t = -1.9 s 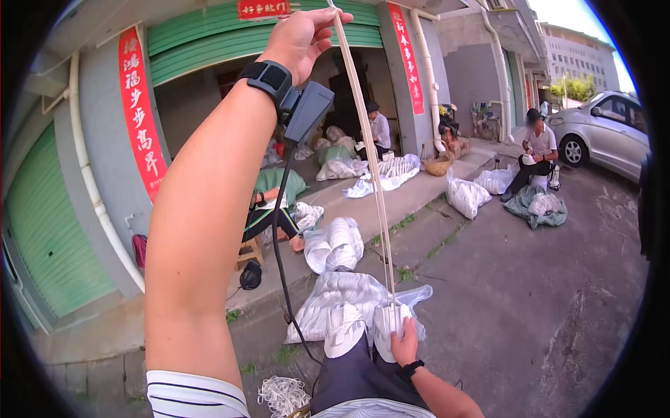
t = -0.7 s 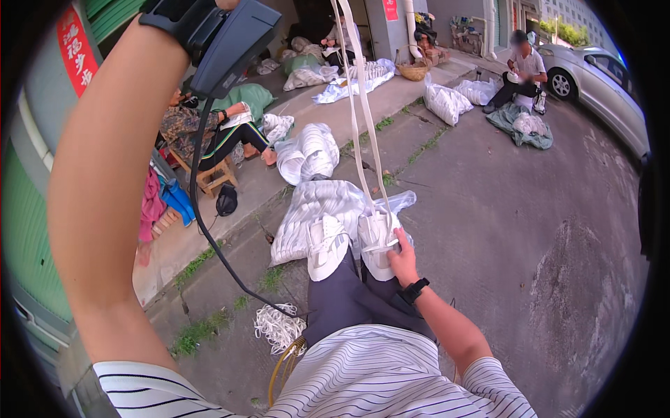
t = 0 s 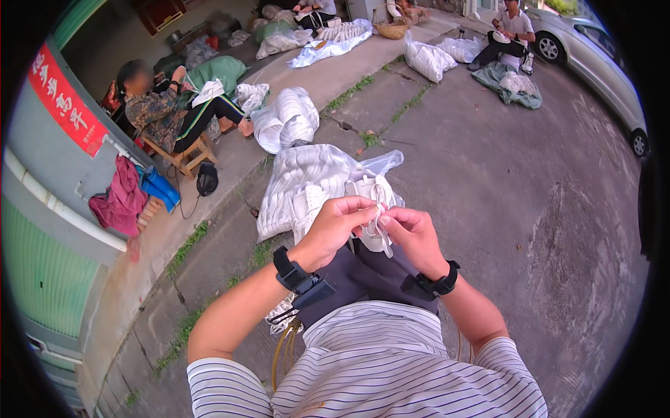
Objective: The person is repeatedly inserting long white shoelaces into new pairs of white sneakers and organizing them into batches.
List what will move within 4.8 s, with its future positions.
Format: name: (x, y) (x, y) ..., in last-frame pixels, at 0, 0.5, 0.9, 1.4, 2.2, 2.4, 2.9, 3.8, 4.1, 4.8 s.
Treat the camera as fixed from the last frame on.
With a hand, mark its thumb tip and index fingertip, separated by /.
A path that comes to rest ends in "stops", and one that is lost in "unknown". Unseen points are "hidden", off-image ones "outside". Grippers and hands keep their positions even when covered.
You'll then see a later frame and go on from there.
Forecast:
long white shoelace: (380, 216) (367, 223) (368, 214) (342, 221) (375, 209) (379, 208) (375, 209) (333, 182) (333, 178) (343, 175)
left hand: (379, 206)/(386, 209) (357, 211)/(364, 215) (240, 174)/(245, 164) (96, 206)/(98, 194) (256, 180)/(263, 173) (345, 203)/(353, 199) (371, 212)/(369, 218) (370, 206)/(373, 208) (371, 199)/(372, 202) (348, 166)/(351, 162)
right hand: (386, 221)/(377, 218) (381, 229)/(378, 226) (510, 145)/(499, 140) (613, 157)/(606, 148) (625, 153)/(621, 148) (628, 142)/(624, 135) (614, 122)/(609, 115) (360, 181)/(364, 184) (359, 177)/(364, 180) (359, 168)/(364, 169)

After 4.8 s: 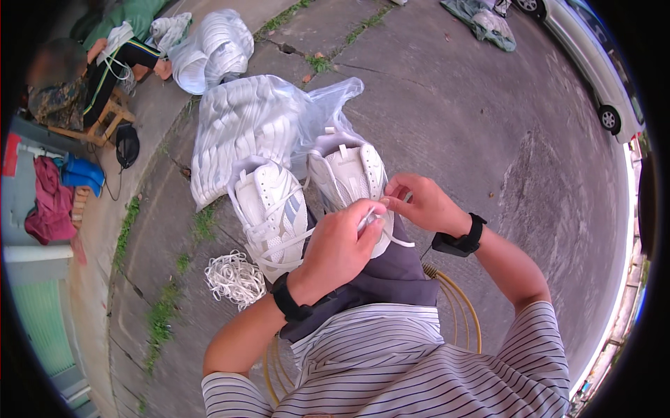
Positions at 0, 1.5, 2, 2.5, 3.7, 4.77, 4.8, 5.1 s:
long white shoelace: (361, 223) (366, 188) (363, 190) (361, 193) (364, 197) (363, 175) (363, 174) (334, 180)
left hand: (383, 221)/(385, 206) (372, 188)/(372, 201) (375, 194)/(376, 199) (374, 198)/(378, 192) (367, 189)/(357, 185) (316, 167)/(308, 170) (308, 164)/(300, 168) (208, 160)/(203, 171)
right hand: (389, 200)/(393, 196) (378, 188)/(384, 141) (386, 192)/(377, 138) (394, 199)/(368, 140) (391, 206)/(401, 198) (409, 192)/(412, 188) (409, 192)/(413, 188) unknown

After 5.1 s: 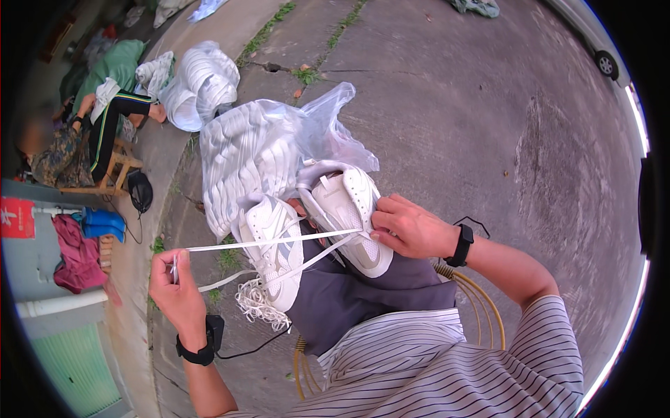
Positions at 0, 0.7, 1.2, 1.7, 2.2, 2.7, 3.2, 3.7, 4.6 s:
long white shoelace: (298, 239) (304, 248) (334, 242) (322, 241) (302, 235) (341, 233) (346, 238) (359, 238) (365, 232)
white sneaker: (340, 219) (342, 219) (322, 226) (334, 220) (338, 219) (342, 219) (344, 218) (351, 217) (364, 217)
left hand: (186, 249)/(186, 257) (217, 250)/(213, 239) (337, 248)/(326, 244) (309, 241)/(299, 242) (233, 238)/(224, 241) (342, 241)/(338, 219) (347, 240)/(339, 236) (353, 236)/(343, 239) (356, 227)/(349, 228)

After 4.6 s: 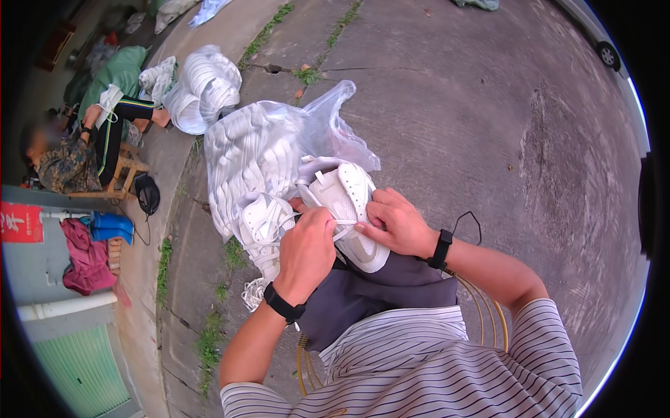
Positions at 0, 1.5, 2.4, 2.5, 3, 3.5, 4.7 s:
long white shoelace: (345, 226) (345, 299) (327, 331) (319, 337) (281, 328) (245, 348) (240, 350)
white sneaker: (345, 211) (352, 263) (357, 281) (357, 284) (350, 296) (333, 317) hidden
left hand: (336, 221)/(330, 222) (340, 296)/(328, 281) (285, 352)/(278, 350) (261, 369)/(255, 368) (189, 390)/(188, 391) (163, 404)/(162, 405) outside
right hand: (366, 226)/(385, 224) (413, 300)/(415, 278) (365, 278)/(374, 226) (368, 282)/(376, 231) (361, 299)/(364, 252) (344, 328)/(339, 296) unknown

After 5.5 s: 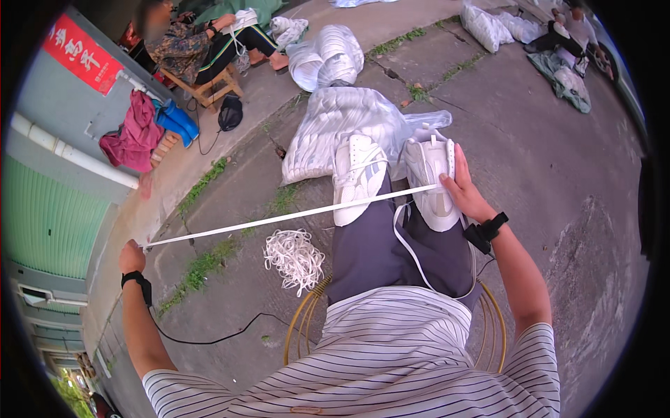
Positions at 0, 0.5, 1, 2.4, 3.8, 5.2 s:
long white shoelace: (335, 207) (350, 205) (344, 199) (434, 270) (436, 256) (416, 244)
left hand: (142, 245)/(139, 245) (150, 240)/(146, 241) (143, 227)/(137, 226) (420, 180)/(416, 186) (407, 191)/(414, 188) (427, 187)/(428, 176)

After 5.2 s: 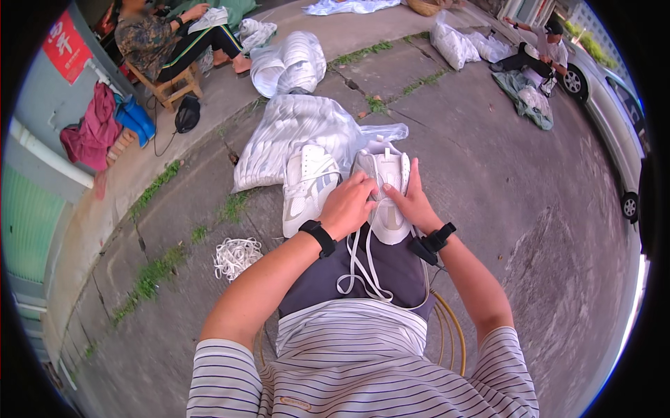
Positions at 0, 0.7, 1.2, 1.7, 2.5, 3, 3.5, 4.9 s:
long white shoelace: (364, 261) (374, 262) (374, 261) (372, 262) (367, 264) (366, 264) (367, 260) (376, 254)
left hand: (375, 202)/(376, 191) (385, 206)/(398, 187) (388, 207)/(395, 190) (387, 196)/(383, 192) (384, 196)/(377, 189) (389, 198)/(379, 193) (395, 183)/(384, 182) (386, 197)/(385, 211)

